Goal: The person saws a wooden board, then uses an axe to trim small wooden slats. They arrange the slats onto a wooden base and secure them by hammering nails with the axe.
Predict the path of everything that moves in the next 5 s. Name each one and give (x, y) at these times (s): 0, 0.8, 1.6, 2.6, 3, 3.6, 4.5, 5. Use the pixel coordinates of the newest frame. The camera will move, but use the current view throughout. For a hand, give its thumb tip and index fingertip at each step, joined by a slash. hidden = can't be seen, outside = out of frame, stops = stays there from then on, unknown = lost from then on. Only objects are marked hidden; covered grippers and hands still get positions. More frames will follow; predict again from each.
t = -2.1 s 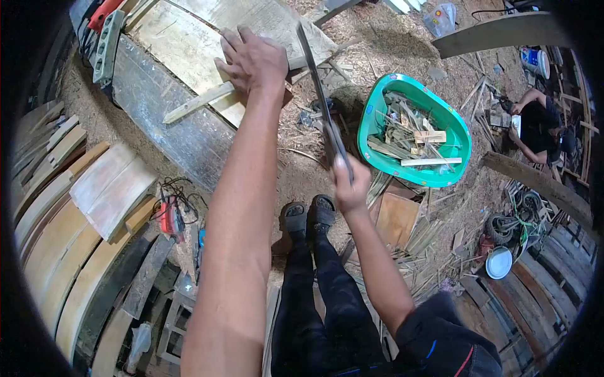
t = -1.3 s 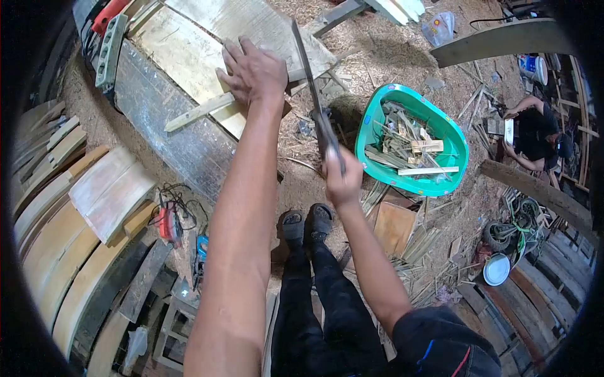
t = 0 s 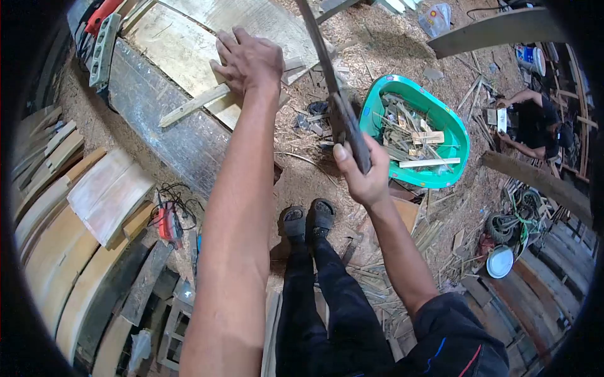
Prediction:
hand saw with dark handle: (334, 90) (318, 99) (321, 95) (317, 100) (335, 101) (317, 96) (312, 73) (318, 93)
right hand: (335, 149)/(346, 160) (326, 154)/(325, 159) (334, 152)/(335, 164) (335, 153)/(330, 172) (353, 174)/(345, 190) (336, 156)/(336, 173) (333, 127)/(332, 144) (338, 150)/(336, 167)

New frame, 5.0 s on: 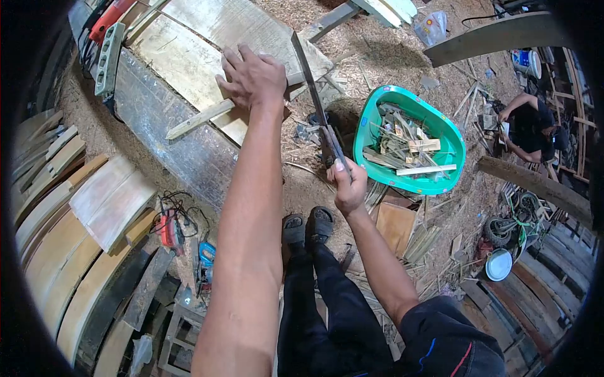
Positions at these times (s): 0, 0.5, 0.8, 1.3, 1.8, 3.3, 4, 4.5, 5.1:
hand saw with dark handle: (318, 108) (316, 112) (311, 96) (319, 115) (307, 85) (321, 119) (313, 95) (366, 112) (319, 112)
left hand: (261, 57)/(240, 45) (260, 57)/(241, 46) (260, 58)/(241, 46) (261, 57)/(240, 45) (262, 56)/(240, 45) (261, 56)/(240, 45) (261, 56)/(241, 46) (291, 62)/(280, 69) (283, 55)/(274, 68)
right hand: (337, 162)/(335, 178) (333, 170)/(334, 185) (328, 149)/(330, 165) (335, 171)/(335, 186) (329, 136)/(327, 152) (336, 171)/(338, 183) (331, 142)/(330, 156) (355, 167)/(362, 177) (321, 161)/(327, 171)

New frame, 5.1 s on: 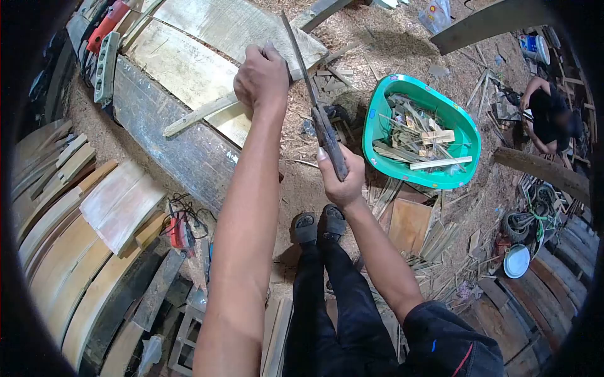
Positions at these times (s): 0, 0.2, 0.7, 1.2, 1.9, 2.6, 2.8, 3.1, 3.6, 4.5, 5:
hand saw with dark handle: (313, 100) (314, 100) (316, 107) (315, 100) (316, 95) (325, 105) (317, 110) (312, 111) (316, 118) (309, 82) (320, 118)
thin wooden slat: (227, 100) (228, 100) (228, 100) (229, 100) (231, 99) (228, 86) stops
left hand: (270, 44)/(263, 58) (269, 45)/(262, 57) (269, 49)/(262, 58) (268, 48)/(261, 58) (269, 47)/(265, 58) (266, 36)/(266, 47) (266, 37)/(265, 49) (270, 34)/(266, 48) (270, 35)/(267, 48) (269, 34)/(265, 47) (266, 31)/(264, 42)
right hand: (318, 153)/(326, 164) (317, 150)/(324, 164) (321, 164)/(322, 171) (322, 159)/(321, 162) (321, 148)/(326, 159) (329, 165)/(333, 174) (319, 173)/(325, 184) (314, 176)/(320, 189) (315, 185)/(319, 194) (314, 144)/(318, 155) (322, 169)/(327, 181)

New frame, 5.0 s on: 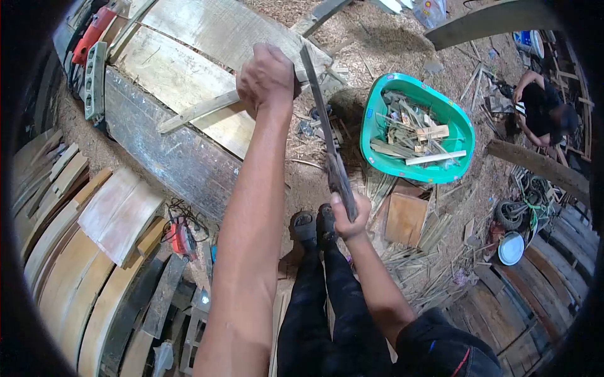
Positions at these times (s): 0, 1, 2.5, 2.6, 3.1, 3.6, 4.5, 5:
hand saw with dark handle: (327, 132) (325, 126) (317, 108) (326, 143) (314, 92) (329, 140) (323, 117) (321, 105)
right hand: (331, 183)/(335, 193) (330, 179)/(335, 189) (323, 174)/(322, 177) (328, 197)/(328, 200) (319, 152)/(323, 164) (331, 189)/(335, 197) (329, 176)/(330, 184) (334, 166)/(336, 174)

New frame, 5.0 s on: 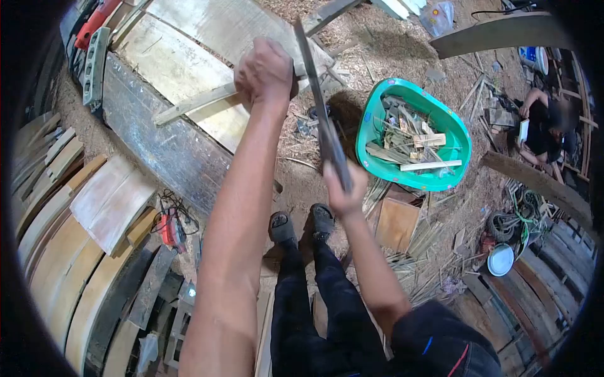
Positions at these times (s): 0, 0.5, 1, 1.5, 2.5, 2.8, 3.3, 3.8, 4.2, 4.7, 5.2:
hand saw with dark handle: (319, 106) (321, 120) (318, 113) (317, 120) (321, 137) (318, 131) (316, 105) (316, 97) (333, 92) (333, 80) (335, 100)
thin wooden slat: (226, 90) (227, 91) (227, 91) (226, 90) (226, 91) (227, 91) (226, 90) (225, 84) (240, 75) (244, 73) (244, 71)
left hand: (273, 39)/(268, 49) (273, 38)/(268, 49) (273, 40)/(270, 50) (274, 38)/(270, 50) (273, 39)/(268, 51) (274, 43)/(269, 54) (274, 39)/(269, 51) (269, 36)/(265, 46) (292, 26)/(265, 15) (285, 19)/(255, 9) (287, 15)/(258, 6)
right hand: (327, 169)/(329, 177) (325, 185)/(328, 191) (324, 175)/(325, 180) (319, 186)/(321, 192) (320, 194)/(323, 205) (319, 196)/(319, 203) (319, 164)/(320, 169) (321, 151)/(323, 159) (335, 157)/(334, 165) (342, 139)/(341, 156) (343, 165)/(340, 171)

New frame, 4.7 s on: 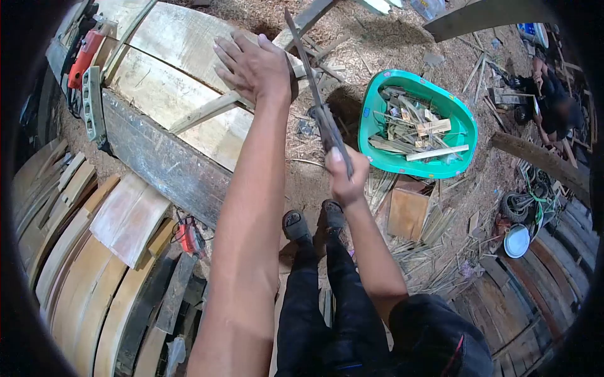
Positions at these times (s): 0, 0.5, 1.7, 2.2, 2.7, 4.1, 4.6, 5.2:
hand saw with dark handle: (316, 94) (320, 114) (319, 103) (318, 100) (325, 123) (315, 100) (321, 119) (314, 95)
right hand: (330, 153)/(332, 167) (332, 178)/(332, 181) (334, 163)/(336, 176) (337, 158)/(337, 169) (342, 191)/(343, 200) (329, 162)/(332, 172) (334, 188)/(335, 196) (331, 151)/(327, 163)

